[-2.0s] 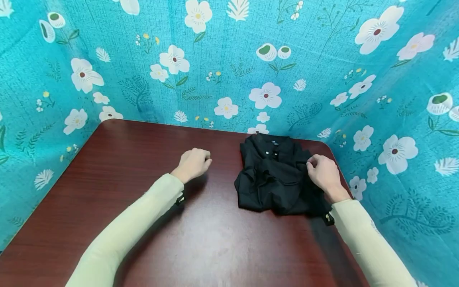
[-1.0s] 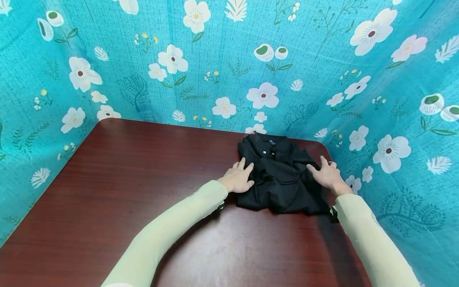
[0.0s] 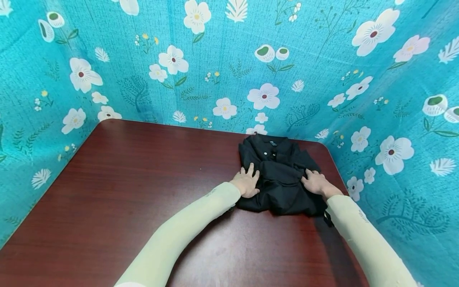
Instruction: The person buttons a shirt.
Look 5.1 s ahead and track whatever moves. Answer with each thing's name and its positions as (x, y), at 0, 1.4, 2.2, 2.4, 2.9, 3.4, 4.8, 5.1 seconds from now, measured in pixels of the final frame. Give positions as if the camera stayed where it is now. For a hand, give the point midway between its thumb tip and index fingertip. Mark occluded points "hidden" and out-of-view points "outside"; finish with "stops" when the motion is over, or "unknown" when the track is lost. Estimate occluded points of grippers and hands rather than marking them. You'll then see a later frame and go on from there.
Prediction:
black button-up shirt: (279, 175) (271, 177) (262, 179) (260, 179) (254, 177) (249, 176) (238, 173) (235, 171)
right hand: (306, 172) (299, 179) (289, 177) (286, 176) (281, 175) (276, 174) (265, 170) (262, 169)

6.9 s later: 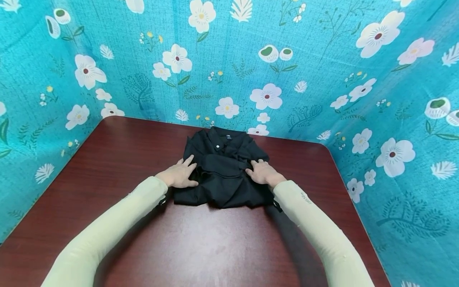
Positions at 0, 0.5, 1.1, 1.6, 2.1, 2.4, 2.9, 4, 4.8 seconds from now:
left hand: (201, 173) (204, 159) (211, 161) (209, 168) (207, 173) (205, 179) (207, 182) (204, 179) (202, 190)
right hand: (252, 165) (254, 157) (243, 161) (241, 163) (245, 171) (249, 180) (252, 166) (252, 173) (260, 194)

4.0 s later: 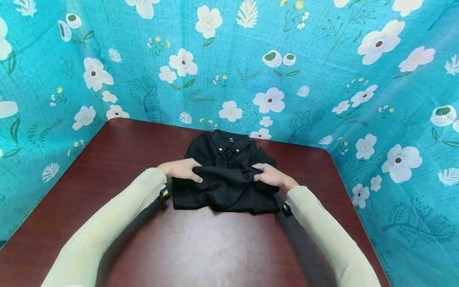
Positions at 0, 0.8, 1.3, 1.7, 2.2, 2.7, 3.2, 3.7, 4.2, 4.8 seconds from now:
black button-up shirt: (227, 172) (228, 177) (227, 192) (226, 203) stops
left hand: (206, 181) (205, 192) (197, 228) (194, 263) (195, 258) (209, 239) (201, 240) unknown
right hand: (254, 176) (263, 197) (270, 238) (272, 267) (280, 252) (250, 254) (254, 248) (260, 241) (261, 219) (248, 189)

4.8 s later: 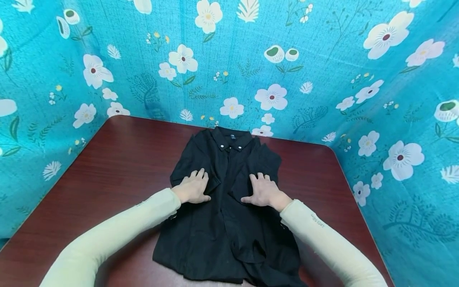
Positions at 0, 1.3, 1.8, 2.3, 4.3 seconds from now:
left hand: (214, 185) (210, 183) (210, 182) (204, 175) (129, 144)
right hand: (250, 186) (249, 189) (254, 189) (258, 180) (324, 162)

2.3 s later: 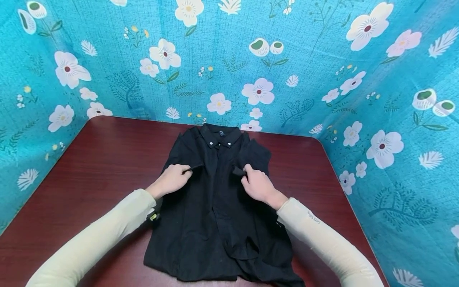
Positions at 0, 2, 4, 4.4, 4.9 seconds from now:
left hand: (194, 174) (112, 147) (133, 153) (196, 191) (197, 200)
right hand: (248, 176) (312, 154) (316, 167) (266, 177) (255, 196)

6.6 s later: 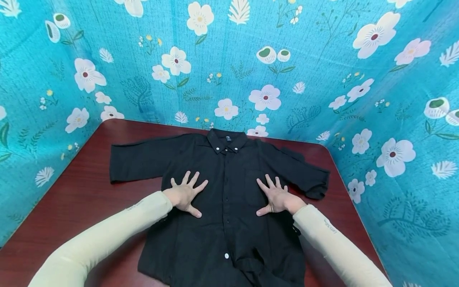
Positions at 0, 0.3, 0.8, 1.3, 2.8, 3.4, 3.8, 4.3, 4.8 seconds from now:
left hand: (208, 198) (210, 188) (221, 162) (225, 149) (229, 149) stops

